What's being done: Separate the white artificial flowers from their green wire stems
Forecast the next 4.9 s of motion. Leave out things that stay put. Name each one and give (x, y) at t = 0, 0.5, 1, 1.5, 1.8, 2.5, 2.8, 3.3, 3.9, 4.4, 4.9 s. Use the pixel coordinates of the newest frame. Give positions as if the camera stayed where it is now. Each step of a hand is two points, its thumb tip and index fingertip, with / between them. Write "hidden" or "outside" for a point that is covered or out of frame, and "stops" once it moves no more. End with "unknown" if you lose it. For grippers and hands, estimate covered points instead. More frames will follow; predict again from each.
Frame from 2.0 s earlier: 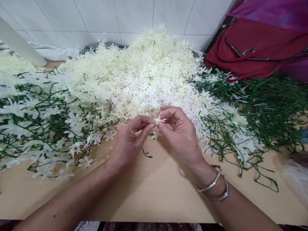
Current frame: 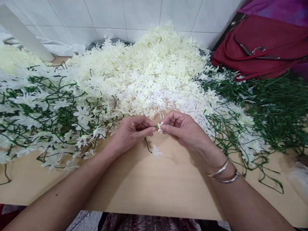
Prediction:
green wire stem with white flower: (146, 141) (147, 144) (147, 144) (148, 145) (150, 143) (147, 145) (148, 144) (147, 130) hidden hidden hidden
white artificial flower: (160, 127) (157, 128) (157, 129) (156, 128) (159, 126) (158, 128) (158, 127) (153, 109) hidden hidden hidden
left hand: (159, 129)/(156, 129) (160, 127)/(154, 131) (158, 127)/(154, 132) (156, 128)/(154, 131) (157, 127)/(155, 130) (157, 128)/(156, 131) (157, 127)/(156, 130) (150, 112)/(146, 110) (134, 108)/(137, 97) (149, 112)/(153, 111) (150, 117)/(146, 122)
right hand: (159, 126)/(164, 124) (156, 127)/(162, 128) (156, 127)/(162, 129) (156, 127)/(161, 128) (160, 124)/(160, 121) (156, 125)/(159, 128) (156, 124)/(159, 127) (165, 115)/(164, 120) (161, 117)/(162, 120) (164, 117)/(165, 121) (176, 98)/(171, 102)

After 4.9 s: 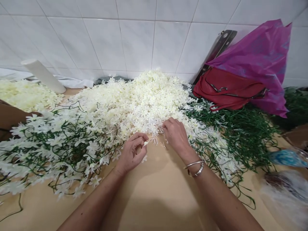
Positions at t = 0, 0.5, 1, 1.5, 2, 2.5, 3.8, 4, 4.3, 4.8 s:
white artificial flower: (146, 143) (156, 145) (162, 146) (159, 143) stops
left hand: (145, 145)/(142, 151) (159, 146)/(151, 145) (161, 145)/(160, 145) (161, 142)/(156, 142) (160, 144)/(159, 145) (160, 147)/(160, 145) (160, 144)/(159, 145) (160, 143)/(157, 143) (160, 143)/(158, 142) (160, 146)/(159, 143)
right hand: (166, 126)/(163, 129) (170, 140)/(169, 143) (173, 138)/(173, 134) (171, 140)/(169, 138) (164, 145)/(162, 144) (162, 146)/(161, 147) (163, 143)/(163, 146) stops

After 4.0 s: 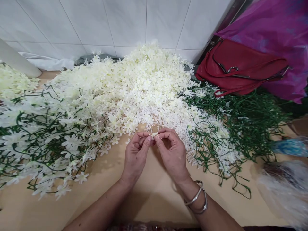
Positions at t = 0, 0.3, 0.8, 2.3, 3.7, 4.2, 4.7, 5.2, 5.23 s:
white artificial flower: (154, 135) (154, 134) (155, 135) (166, 130) (152, 149) (173, 128) (157, 141) (154, 142) (154, 142)
green wire stem: hidden hidden hidden hidden (169, 108) (124, 152) (142, 159) (140, 164) (139, 165)
green wire stem: hidden hidden hidden hidden (182, 118) (138, 102) stops
left hand: (154, 136)/(151, 135) (154, 136)/(152, 134) (154, 139)/(153, 135) (160, 146)/(166, 140) (178, 109)/(182, 104) (144, 131)/(143, 128) (149, 143)/(149, 141) (151, 144)/(150, 145) (151, 144)/(150, 145)
right hand: (156, 136)/(156, 139) (156, 136)/(156, 138) (156, 136)/(156, 138) (167, 131)/(167, 131) (151, 151)/(147, 154) (170, 129)/(172, 128) (157, 141)/(158, 140) (153, 143)/(154, 142) (152, 143)/(153, 142)

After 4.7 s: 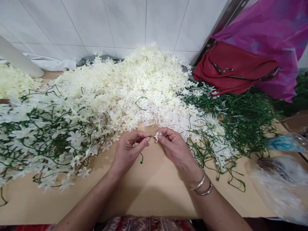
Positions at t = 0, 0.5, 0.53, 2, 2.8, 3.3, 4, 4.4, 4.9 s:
white artificial flower: (156, 137) (153, 139) (153, 139) (152, 140) (150, 141) (147, 138) (145, 141) (142, 139) (144, 138)
green wire stem: (142, 154) (140, 158) (139, 160) (140, 161) (143, 161) (141, 155) (136, 161) (133, 158) (134, 160)
green wire stem: hidden hidden hidden hidden (184, 133) (173, 121) (147, 141) (147, 139) (142, 155)
left hand: (148, 139)/(149, 137) (150, 140)/(150, 141) (150, 140)/(150, 141) (149, 140)/(151, 142) (144, 146)/(148, 144) (141, 142)/(144, 140) (144, 142)/(146, 138) (138, 138)/(137, 133) (143, 136)/(140, 131)
right hand: (157, 137)/(157, 136) (152, 138)/(153, 138) (152, 139)/(153, 139) (150, 138)/(153, 139) (188, 130)/(185, 131) (190, 119)/(190, 119) (158, 134)/(158, 135) (162, 133)/(163, 133) (154, 142)/(155, 141)

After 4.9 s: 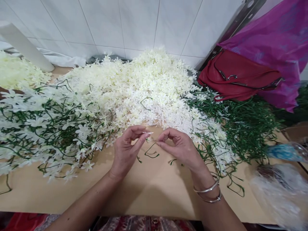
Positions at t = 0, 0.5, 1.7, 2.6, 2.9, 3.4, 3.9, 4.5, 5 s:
white artificial flower: (149, 136) (156, 137) (152, 139) hidden hidden hidden hidden hidden hidden
green wire stem: (138, 157) (141, 158) (138, 150) stops
green wire stem: (147, 151) (149, 161) stops
white artificial flower: hidden hidden hidden (167, 128) (168, 127) (167, 128) (181, 122) (187, 122) (184, 122)
left hand: (148, 134)/(145, 130) (153, 138)/(151, 135) (157, 112)/(156, 114) (167, 126)/(165, 125) (166, 129)/(168, 126) (166, 133)/(167, 129) (159, 131)/(162, 129) (148, 121)/(148, 124) (157, 120)/(157, 123)
right hand: (158, 141)/(159, 140) (154, 140)/(154, 138) (169, 127)/(171, 127) (169, 129)/(175, 133) (169, 129)/(176, 132) (168, 130)/(175, 129) (180, 123)/(182, 123) (189, 120)/(192, 122) (184, 120)/(185, 122)

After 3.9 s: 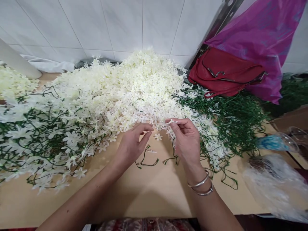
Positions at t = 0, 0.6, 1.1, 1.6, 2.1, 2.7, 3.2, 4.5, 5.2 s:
green wire stem: (137, 163) (137, 163) (137, 163) (137, 163) (137, 163) (136, 147) (135, 146) (137, 145) (135, 144)
white artificial flower: (171, 122) (178, 121) (174, 122) (167, 124) (166, 126) (153, 132) (143, 143) stops
left hand: (151, 132)/(153, 131) (140, 123)/(140, 126) (149, 121)/(150, 124) (136, 120)/(138, 120) (130, 124)/(134, 121) (140, 146)/(141, 146) (137, 147)/(143, 146) (139, 147)/(142, 152) (137, 146)/(140, 152)
right hand: (170, 123)/(172, 123) (179, 119)/(182, 121) (175, 120)/(176, 122) (167, 125)/(169, 125) (166, 125)/(167, 126) (152, 132)/(154, 134) (142, 143)/(144, 144) (140, 145)/(144, 147) (141, 143)/(142, 139)

